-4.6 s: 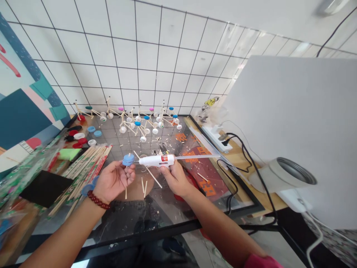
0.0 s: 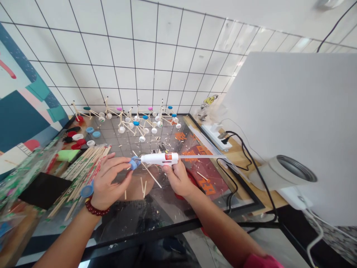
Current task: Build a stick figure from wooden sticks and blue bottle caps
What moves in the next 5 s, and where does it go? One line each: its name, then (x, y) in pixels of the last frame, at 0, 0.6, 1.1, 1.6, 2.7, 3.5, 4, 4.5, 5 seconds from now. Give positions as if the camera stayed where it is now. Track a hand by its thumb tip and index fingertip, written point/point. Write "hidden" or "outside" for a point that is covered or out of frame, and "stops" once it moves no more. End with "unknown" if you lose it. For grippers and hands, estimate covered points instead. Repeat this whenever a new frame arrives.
white hot glue gun: (163, 159) (164, 159) (163, 159) (163, 159) (185, 138) (190, 141) stops
blue bottle caps on a short wooden stick: (135, 163) (135, 163) (134, 163) (132, 161) (117, 151) (125, 156) (137, 167) (141, 170) (141, 171)
left hand: (134, 170)/(131, 168) (135, 170)/(131, 168) (134, 170)/(130, 168) (131, 169)/(128, 166) (114, 157)/(110, 154) (123, 159)/(120, 158) (135, 169)/(136, 164) (139, 171)/(139, 166) (140, 171)/(139, 166)
right hand: (163, 166)/(161, 160) (163, 166)/(160, 160) (164, 166)/(160, 160) (163, 166)/(160, 160) (179, 143)/(182, 138) (189, 156)/(193, 152) (142, 174)/(140, 156) (145, 175)/(141, 167) (145, 179)/(140, 169)

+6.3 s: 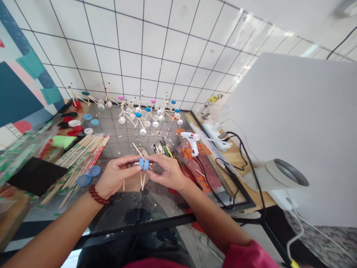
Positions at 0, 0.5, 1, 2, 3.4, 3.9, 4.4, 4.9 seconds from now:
right hand: (148, 170)/(142, 160) (146, 171)/(140, 160) (145, 172)/(139, 162) (150, 158)/(149, 160) (144, 172)/(141, 162) (142, 172)/(139, 162) (143, 168)/(143, 159) (142, 170)/(141, 158)

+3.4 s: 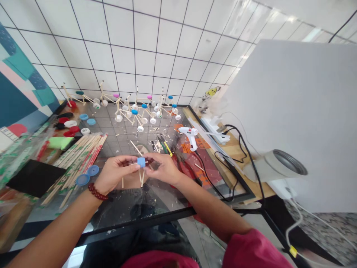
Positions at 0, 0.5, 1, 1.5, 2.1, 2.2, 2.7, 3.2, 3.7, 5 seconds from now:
left hand: (143, 168)/(138, 160) (141, 163)/(137, 160) (139, 162)/(136, 152) (139, 167)/(139, 157) (141, 168)/(141, 158) (141, 166)/(139, 152) (144, 167)/(136, 152) (143, 168)/(140, 155) (139, 164)/(137, 155) (142, 168)/(141, 158)
right hand: (143, 169)/(139, 160) (141, 169)/(137, 160) (141, 166)/(141, 157) (141, 168)/(139, 156) (141, 168)/(140, 159) (143, 165)/(141, 156) (145, 164)/(137, 159) (145, 160)/(142, 158) (145, 161)/(145, 161) (143, 168)/(137, 160)

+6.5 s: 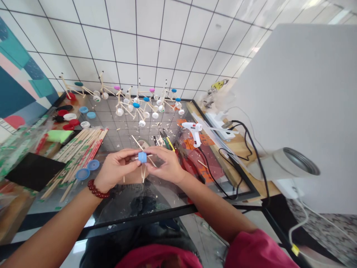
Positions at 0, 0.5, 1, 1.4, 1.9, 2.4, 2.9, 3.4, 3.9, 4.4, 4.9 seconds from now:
blue bottle caps on a short wooden stick: (142, 157) (143, 157) (142, 155) (143, 156) (144, 156) (144, 153) (137, 150) (143, 153) (142, 155) (143, 158) (144, 156)
left hand: (144, 162)/(142, 152) (144, 162)/(143, 154) (144, 162)/(142, 148) (144, 163)/(144, 152) (144, 161)/(142, 152) (142, 154)/(138, 155) (137, 151)/(130, 151) (141, 157)/(137, 150) (145, 159)/(140, 151) (146, 157)/(142, 155) (147, 161)/(143, 152)
right hand: (146, 163)/(140, 153) (145, 164)/(139, 153) (145, 161)/(141, 146) (146, 162)/(140, 153) (145, 162)/(140, 152) (148, 156)/(142, 151) (148, 152)/(152, 154) (148, 154)/(145, 155) (144, 162)/(141, 147) (144, 165)/(140, 159) (144, 163)/(142, 156)

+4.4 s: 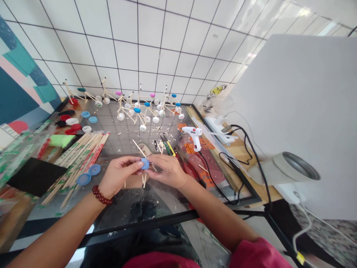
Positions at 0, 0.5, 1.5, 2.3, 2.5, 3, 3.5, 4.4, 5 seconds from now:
blue bottle caps on a short wooden stick: (144, 163) (146, 161) (140, 157) (140, 158) (140, 160) (138, 159) (144, 160) (139, 156) (143, 158)
left hand: (147, 162)/(143, 160) (148, 166)/(145, 157) (145, 163)/(139, 153) (141, 159)/(140, 160) (139, 157)/(138, 165) (138, 154)/(136, 166) (143, 158)/(145, 160) (145, 163)/(137, 153) (146, 166)/(139, 157)
right hand: (145, 170)/(141, 163) (146, 168)/(144, 161) (141, 169)/(147, 160) (145, 167)/(146, 148) (146, 164)/(145, 152) (159, 150)/(158, 158) (148, 161)/(144, 156) (155, 156)/(154, 161) (144, 168)/(146, 152)

